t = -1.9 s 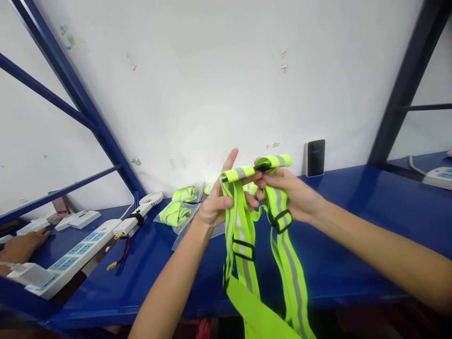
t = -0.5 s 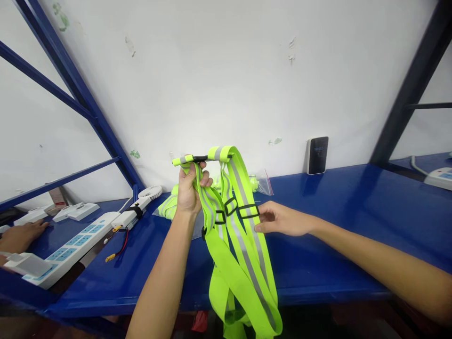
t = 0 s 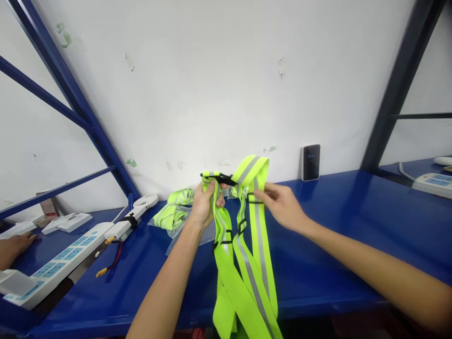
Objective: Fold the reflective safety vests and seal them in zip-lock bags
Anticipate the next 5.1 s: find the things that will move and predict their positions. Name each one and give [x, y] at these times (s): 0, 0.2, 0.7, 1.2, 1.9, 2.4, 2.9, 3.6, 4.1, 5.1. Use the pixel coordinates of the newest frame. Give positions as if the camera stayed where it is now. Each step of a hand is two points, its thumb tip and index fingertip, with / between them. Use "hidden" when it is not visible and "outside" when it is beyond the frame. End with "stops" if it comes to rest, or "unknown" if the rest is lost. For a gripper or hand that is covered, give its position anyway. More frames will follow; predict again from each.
neon yellow reflective strap vest: [244, 243] [261, 252] [255, 237] [244, 237] [230, 239] [230, 242] [226, 244] [237, 248] [249, 248] [253, 252]
left hand: [217, 177]/[216, 182] [237, 192]/[234, 203] [212, 162]/[215, 170] [207, 162]/[208, 164] [184, 165]/[188, 166] [189, 164]/[194, 168] [182, 164]/[187, 170] [200, 166]/[203, 172] [218, 173]/[219, 176] [227, 179]/[226, 187]
right hand: [251, 198]/[250, 203] [270, 170]/[264, 171] unknown

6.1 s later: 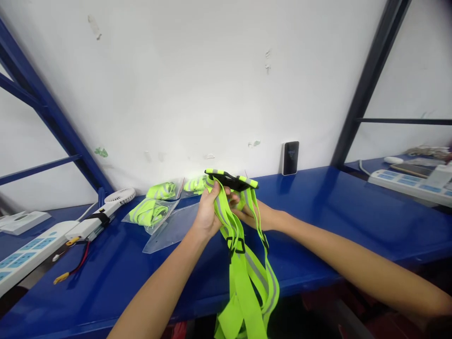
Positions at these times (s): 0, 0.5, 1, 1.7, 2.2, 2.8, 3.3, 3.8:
left hand: [222, 180]/[225, 191] [215, 177]/[218, 184] [220, 184]/[214, 169] [222, 188]/[215, 171] [221, 193]/[222, 173] [221, 181]/[229, 188] [223, 184]/[224, 184] [221, 183]/[221, 186]
right hand: [230, 214]/[228, 212] [248, 179]/[245, 194] [241, 190]/[238, 189] [238, 191]/[235, 185] [244, 185]/[243, 180] [237, 190]/[236, 187] [241, 189]/[236, 188] [244, 187]/[237, 177]

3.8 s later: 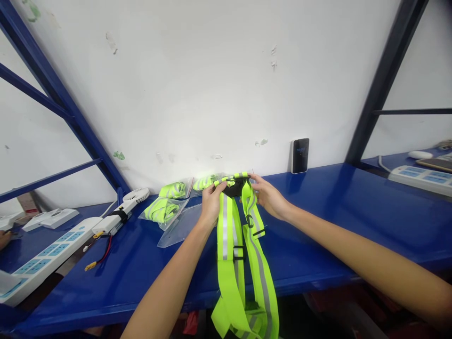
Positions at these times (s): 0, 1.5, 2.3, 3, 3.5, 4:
neon yellow reflective strap vest: [244, 247] [246, 247] [249, 248] [252, 250] [256, 246] [283, 219]
left hand: [227, 182]/[228, 185] [226, 182]/[226, 178] [231, 189]/[233, 182] [224, 180]/[232, 180] [236, 179]/[238, 177] [287, 276]/[265, 189]
right hand: [250, 186]/[243, 176] [251, 185]/[251, 184] [248, 191]/[241, 183] [247, 188]/[245, 188] [255, 180]/[250, 169] [274, 160]/[289, 140]

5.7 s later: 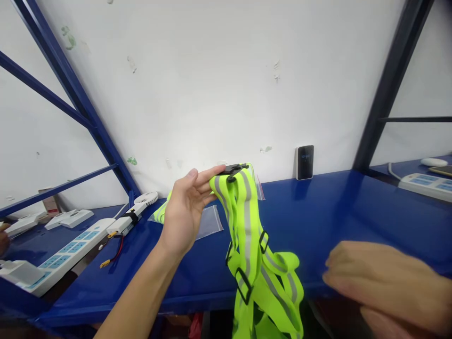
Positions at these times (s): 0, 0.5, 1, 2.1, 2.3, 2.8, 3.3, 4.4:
neon yellow reflective strap vest: [253, 247] [270, 252] [258, 246] [260, 223] [255, 246] [259, 259] [259, 260] [265, 255]
right hand: [341, 310]/[329, 294] [236, 207]/[227, 178] [248, 177]/[248, 156] [270, 112]/[260, 109] [247, 171]/[248, 170] [248, 194]/[251, 199] [247, 201]/[247, 197] [250, 193]/[253, 197]

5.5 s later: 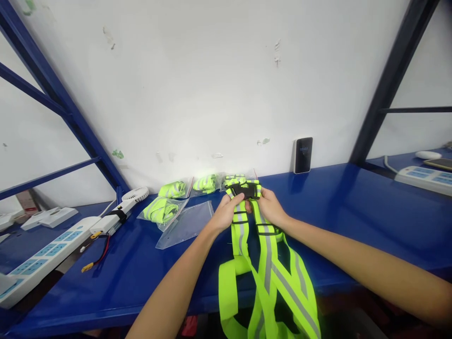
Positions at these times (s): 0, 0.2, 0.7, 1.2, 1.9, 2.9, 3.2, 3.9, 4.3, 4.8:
neon yellow reflective strap vest: [263, 256] [263, 257] [258, 258] [253, 255] [251, 254] [249, 250] [248, 251] [249, 248] [251, 244] [253, 239]
left hand: [246, 193]/[248, 208] [241, 190]/[244, 195] [237, 190]/[238, 188] [238, 192]/[236, 187] [237, 200]/[240, 186] [237, 194]/[231, 184] [237, 197]/[235, 188] [234, 197]/[239, 187] [243, 195]/[239, 188] [242, 192]/[243, 186]
right hand: [249, 195]/[246, 195] [249, 195]/[251, 204] [245, 196]/[241, 188] [246, 191]/[241, 183] [248, 196]/[241, 185] [243, 196]/[237, 182] [245, 200]/[239, 190] [246, 194]/[242, 182] [248, 196]/[247, 182] [252, 188]/[252, 177]

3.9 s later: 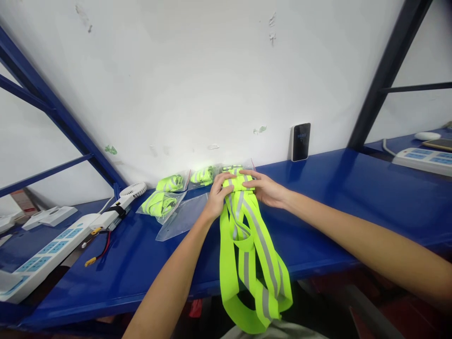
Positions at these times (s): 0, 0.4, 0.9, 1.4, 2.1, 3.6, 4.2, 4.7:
neon yellow reflective strap vest: [247, 235] [249, 232] [251, 227] [281, 197] [273, 189] [265, 215] [265, 225] [251, 230]
left hand: [231, 187]/[236, 177] [240, 185]/[236, 178] [239, 182]/[240, 176] [259, 225]/[270, 225] [234, 226]/[267, 230] [233, 174]/[227, 167] [251, 190]/[249, 186] unknown
right hand: [243, 184]/[239, 172] [245, 185]/[244, 172] [248, 178]/[249, 166] [284, 142]/[277, 123] [285, 140]/[289, 110] [253, 171]/[256, 158] [249, 184]/[243, 177] [245, 195]/[238, 177]

